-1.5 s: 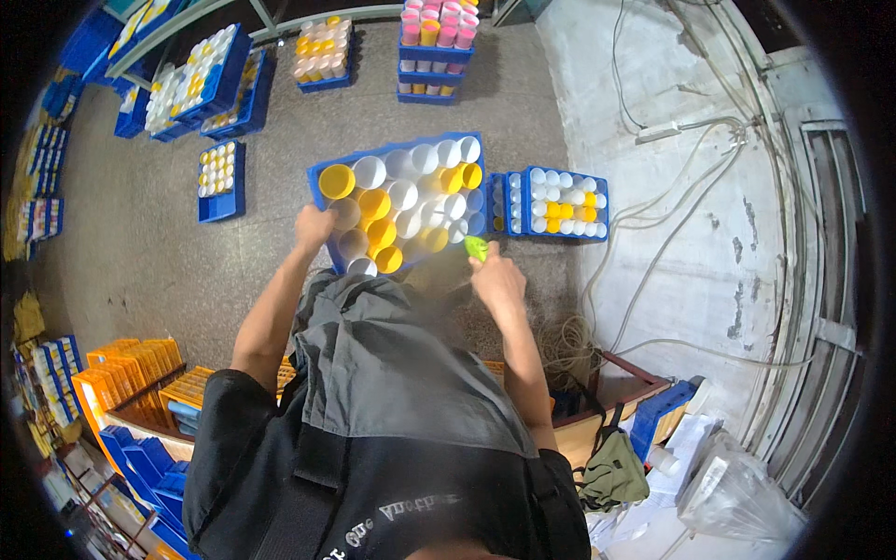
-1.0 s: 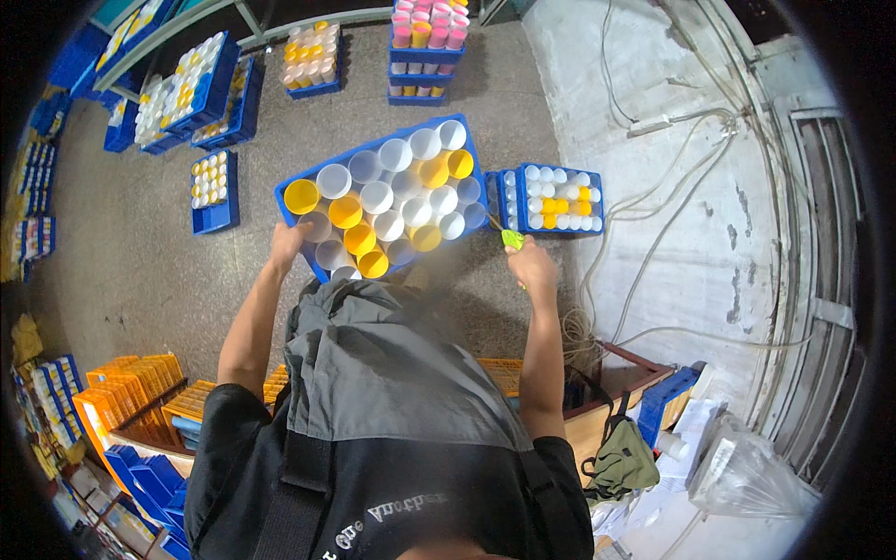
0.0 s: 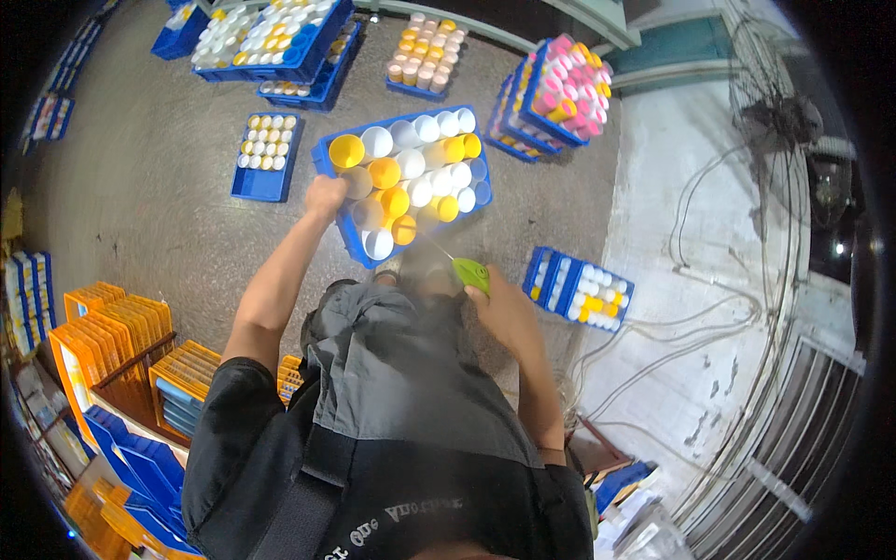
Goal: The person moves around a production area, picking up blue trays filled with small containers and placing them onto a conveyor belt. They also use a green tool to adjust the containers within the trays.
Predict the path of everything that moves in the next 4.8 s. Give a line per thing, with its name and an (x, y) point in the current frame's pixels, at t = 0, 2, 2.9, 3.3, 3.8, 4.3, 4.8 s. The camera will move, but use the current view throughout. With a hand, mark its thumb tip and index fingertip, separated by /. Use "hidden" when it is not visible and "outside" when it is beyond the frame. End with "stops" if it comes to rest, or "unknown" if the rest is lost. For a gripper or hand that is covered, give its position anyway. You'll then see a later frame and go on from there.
green air blow gun with metal nozzle: (472, 274) (426, 69) (399, 316) (470, 357) (540, 412) (572, 347) (560, 392)
blue tray of white and yellow cups: (405, 179) outside stops
blue tray of white and yellow cups: (596, 297) (596, 297) (596, 297) (596, 297) (598, 299) (572, 318) (529, 321)
left hand: (343, 185)/(335, 191) (366, 43)/(362, 42) (453, 166)/(444, 163) (548, 269)/(538, 265) (583, 286)/(574, 286) (559, 281)/(549, 270) (486, 281)/(471, 271)
right hand: (473, 290)/(490, 273) (408, 71)/(437, 78) (393, 300)/(403, 304) (471, 345)/(469, 351) (542, 405)/(537, 399) (565, 361)/(566, 363) (555, 397)/(558, 401)

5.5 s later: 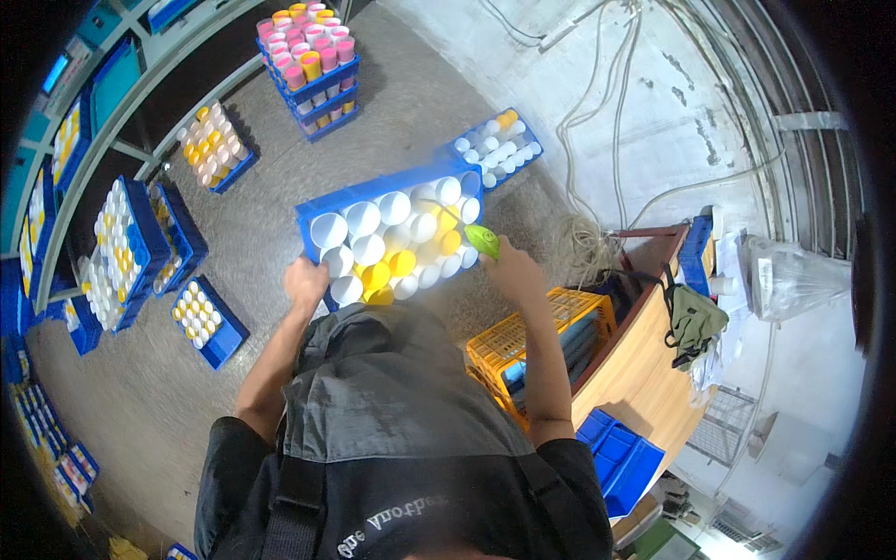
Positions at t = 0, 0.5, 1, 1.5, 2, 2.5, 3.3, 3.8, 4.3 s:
green air blow gun with metal nozzle: (483, 241) (391, 260) (414, 296) (492, 242) (477, 273) (420, 315) (504, 241) (630, 288) hidden
blue tray of white and yellow cups: (395, 239) (377, 249) (360, 239) (369, 232) (362, 229) (345, 241) (352, 222) (317, 222) (158, 169)
left hand: (323, 263)/(310, 267) (318, 265)/(305, 258) (306, 266)/(299, 269) (298, 273)/(293, 280) (295, 275)/(289, 281) (294, 272)/(288, 277) (298, 279)/(294, 289) (286, 302)/(287, 308) (171, 241)/(172, 242)
right hand: (484, 255)/(500, 247) (403, 283)/(414, 258) (418, 311)/(434, 301) (492, 260)/(507, 254) (477, 284)/(492, 277) (427, 330)/(438, 311) (503, 258)/(520, 243) (609, 295)/(615, 289) (519, 230)/(531, 230)

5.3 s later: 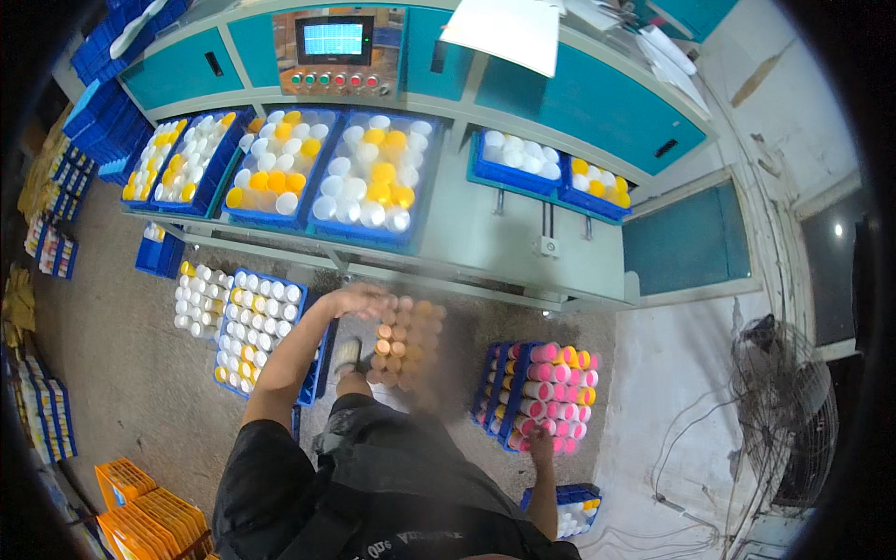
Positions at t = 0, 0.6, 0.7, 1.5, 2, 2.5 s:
left hand: (384, 299)/(384, 294) (334, 116)/(314, 89) (329, 119)/(316, 89) (314, 485)/(315, 487) (318, 539)/(320, 539) outside
right hand: (527, 435)/(530, 432) (450, 442)/(455, 441) (451, 436)/(456, 434) (479, 447)/(479, 443) (420, 398)/(422, 401) (291, 489)/(293, 480)

